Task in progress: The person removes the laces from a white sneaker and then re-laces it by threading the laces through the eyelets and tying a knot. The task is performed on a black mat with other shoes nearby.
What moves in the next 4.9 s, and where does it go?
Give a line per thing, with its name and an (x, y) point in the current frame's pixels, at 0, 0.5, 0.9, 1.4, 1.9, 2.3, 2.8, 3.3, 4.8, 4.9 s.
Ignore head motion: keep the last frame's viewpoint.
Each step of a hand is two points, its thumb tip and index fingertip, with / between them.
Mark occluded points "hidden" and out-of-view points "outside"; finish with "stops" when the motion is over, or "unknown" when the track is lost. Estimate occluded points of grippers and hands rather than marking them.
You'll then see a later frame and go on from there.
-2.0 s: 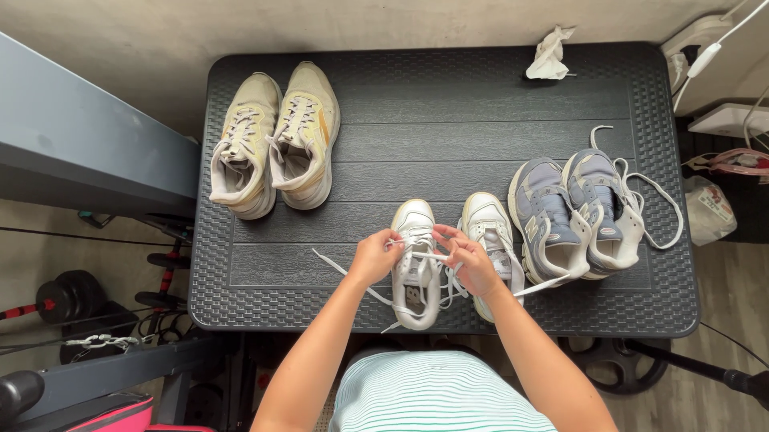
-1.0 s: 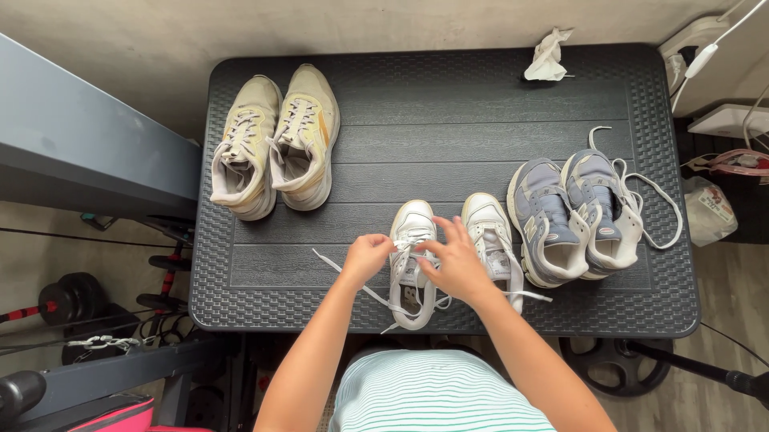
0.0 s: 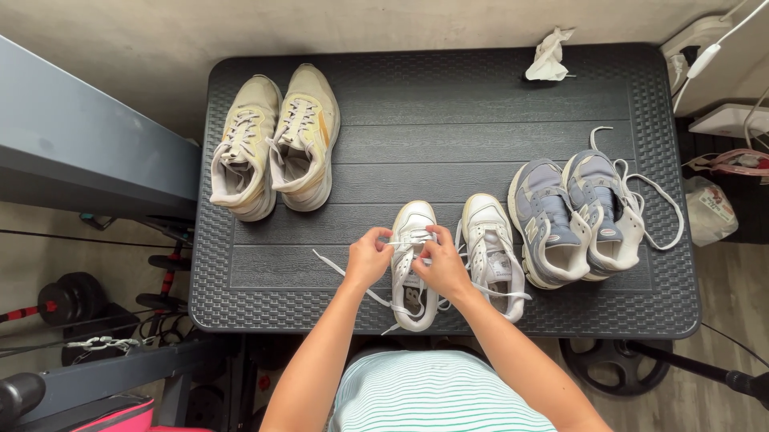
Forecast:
white sneaker: (415, 264) (414, 267) (413, 267) (412, 268) (410, 267) (399, 263) (398, 261) (396, 263) (407, 270) (407, 270)
white shoelace: (412, 245) (410, 246) (410, 248) (413, 252) (412, 254) (404, 251) (403, 253) (397, 251) (412, 259) (412, 261)
left hand: (390, 247)/(390, 235) (400, 256)/(405, 252) (396, 254)/(401, 251) (404, 266)/(404, 257) (405, 271)/(392, 245) (393, 265)/(381, 248) (410, 277)/(400, 269) (389, 264)/(387, 261) (312, 278)/(308, 283) (312, 294)/(305, 289)
right hand: (417, 261)/(425, 261) (420, 262)/(429, 265) (427, 255)/(424, 260) (448, 252)/(452, 261) (463, 257)/(468, 261) (454, 243)/(454, 253) (461, 266)/(468, 262) (456, 274)/(455, 249) (530, 252)/(539, 245) (538, 256)/(546, 251)

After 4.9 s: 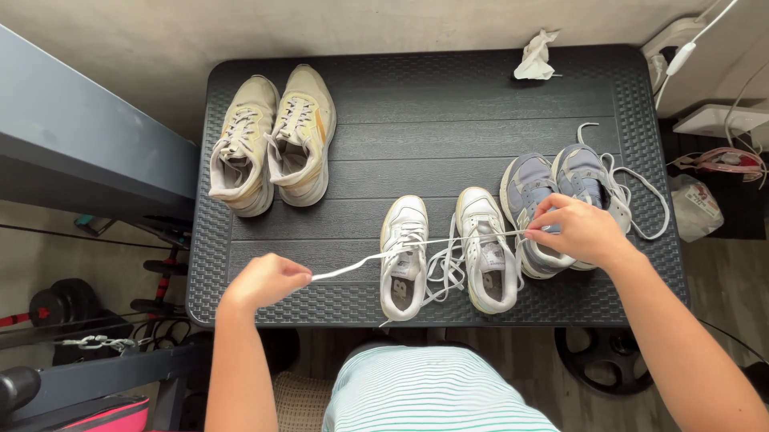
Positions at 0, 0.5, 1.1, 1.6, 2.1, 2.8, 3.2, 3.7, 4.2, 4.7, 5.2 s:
white shoelace: (406, 246) (409, 246) (426, 252) (437, 262) (430, 263) (425, 252) (424, 256) (418, 251) (413, 246) stops
left hand: (310, 278)/(303, 275) (493, 286)/(497, 266) (579, 285)/(567, 283) (586, 280)/(580, 268) (502, 316)/(501, 307) (538, 297)/(527, 262) (532, 296)/(526, 290) (454, 316)/(457, 308) (435, 291)/(424, 276) (413, 261)/(415, 257) (415, 259)/(417, 252)
right hand: (526, 238)/(534, 235) (538, 253)/(549, 247) (569, 281)/(577, 277) (569, 259)/(580, 263) (560, 235)/(571, 236) (555, 244)/(563, 241) (561, 250)/(569, 247) (530, 296)/(530, 261) (441, 279)/(435, 275) (420, 251)/(427, 239) (423, 251)/(426, 248)

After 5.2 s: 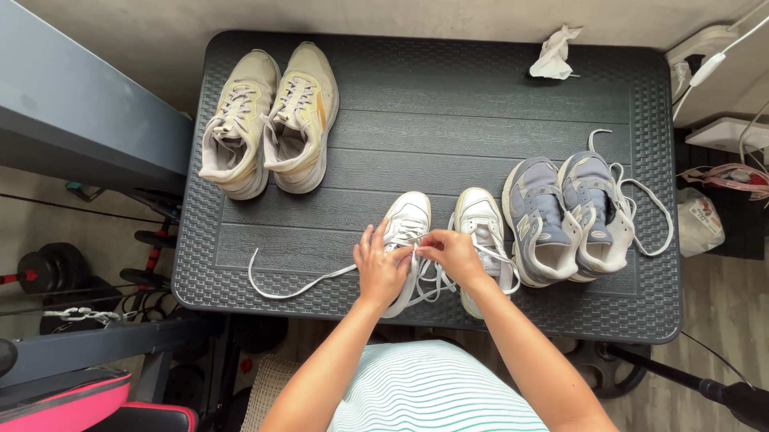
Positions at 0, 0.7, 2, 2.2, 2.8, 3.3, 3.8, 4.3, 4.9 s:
white sneaker: (401, 252) (402, 253) (399, 255) (401, 253) (399, 255) (401, 258) (399, 259) (398, 260) (385, 265)
white shoelace: (407, 240) (409, 240) (407, 245) (410, 244) (403, 248) (405, 250) (400, 248) (390, 251) (365, 240)
left hand: (409, 259)/(412, 252) (406, 260)/(405, 259) (390, 266)/(394, 249) (407, 258)/(408, 253) (378, 309)/(375, 307) (333, 341)/(331, 336) (382, 259)/(384, 245) (362, 264)/(364, 247) (315, 244)/(318, 225)
right hand: (419, 252)/(422, 248) (407, 275)/(425, 272) (405, 268)/(427, 274) (410, 265)/(432, 256) (413, 265)/(429, 260) (414, 269)/(432, 242) (415, 265)/(412, 245) (400, 265)/(395, 248) (370, 234)/(378, 235)

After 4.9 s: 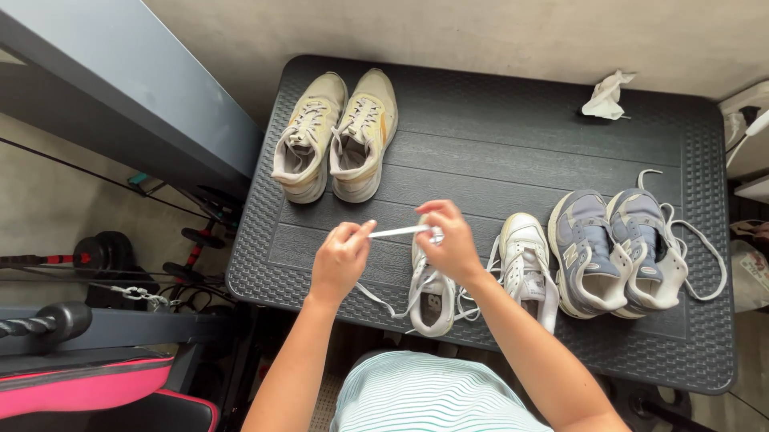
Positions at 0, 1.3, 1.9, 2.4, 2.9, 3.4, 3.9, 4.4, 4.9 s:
white sneaker: (433, 276) (433, 276) (432, 257) (435, 258) (438, 257) stops
white shoelace: (415, 240) (421, 252) (428, 247) (429, 248) (434, 248) stops
left hand: (368, 240)/(373, 222) (386, 276)/(386, 272) (418, 256)/(411, 250) (404, 248)/(401, 247) (439, 269)/(414, 252) (428, 265)/(409, 253) (428, 264)/(410, 250) (417, 248)/(416, 245) (411, 251)/(419, 254)
right hand: (419, 235)/(426, 237) (430, 265)/(430, 261) (430, 267)/(430, 258) (433, 266)/(436, 264) (441, 267)/(444, 264) (503, 283)/(505, 277) (631, 316)/(633, 321) (458, 264)/(456, 258) (437, 265)/(439, 259)

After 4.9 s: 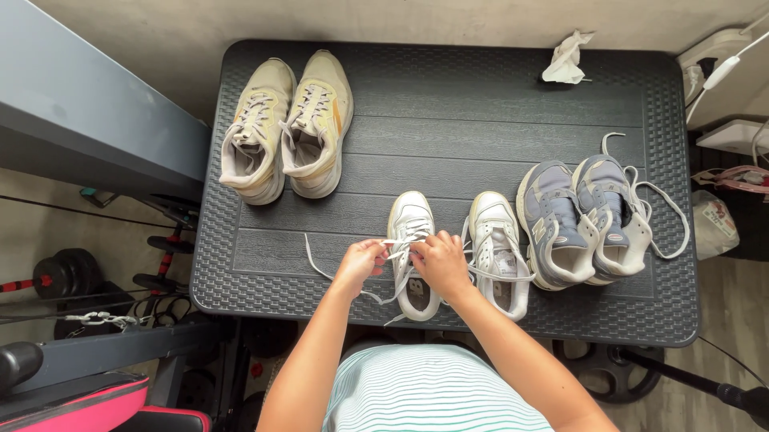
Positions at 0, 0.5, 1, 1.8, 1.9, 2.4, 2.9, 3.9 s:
white sneaker: (413, 254) (415, 254) (422, 255) (427, 252) (425, 250) (405, 191) (409, 190) (414, 191)
white shoelace: (410, 241) (412, 243) (421, 244) (433, 241) (431, 240) (406, 186) (412, 190) (416, 185)
left hand: (385, 244)/(393, 246) (385, 244)/(394, 248) (416, 266)/(403, 249) (413, 264)/(406, 237) (407, 257)/(405, 236) (395, 213)/(388, 192) (396, 215)/(390, 194) (404, 208)/(395, 190)
right hand: (411, 257)/(413, 251) (417, 258)/(417, 254) (432, 260)/(435, 254) (491, 264)/(489, 268) (487, 259)/(486, 265) (441, 242)/(452, 221) (428, 221)/(428, 190) (423, 210)/(445, 199)

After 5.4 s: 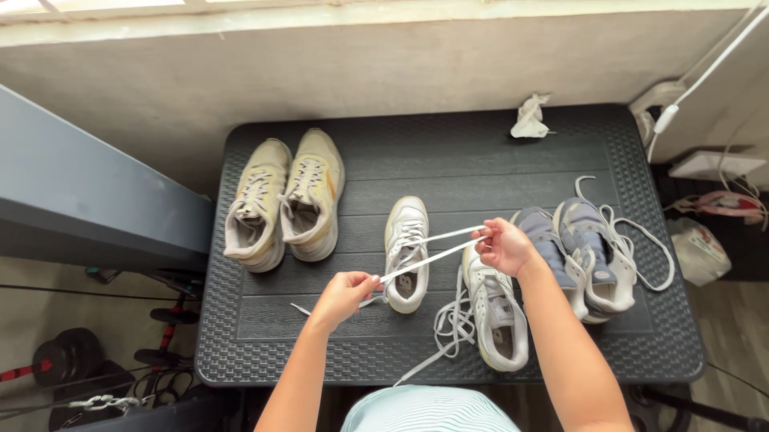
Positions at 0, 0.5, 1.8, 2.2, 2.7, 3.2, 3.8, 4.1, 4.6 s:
left hand: (381, 278)/(384, 290) (400, 267)/(399, 279) (416, 253)/(413, 248) (402, 257)/(402, 255) (268, 276)/(274, 270) (406, 258)/(407, 242) (407, 281)/(400, 280) (408, 265)/(403, 262) (403, 257)/(403, 254)
right hand: (487, 221)/(489, 232) (482, 236)/(484, 220) (423, 249)/(426, 237) (418, 257)/(430, 262) (421, 258)/(432, 264) (425, 261)/(428, 241) (423, 260)/(432, 244) (425, 263)/(422, 240) (429, 258)/(424, 253)

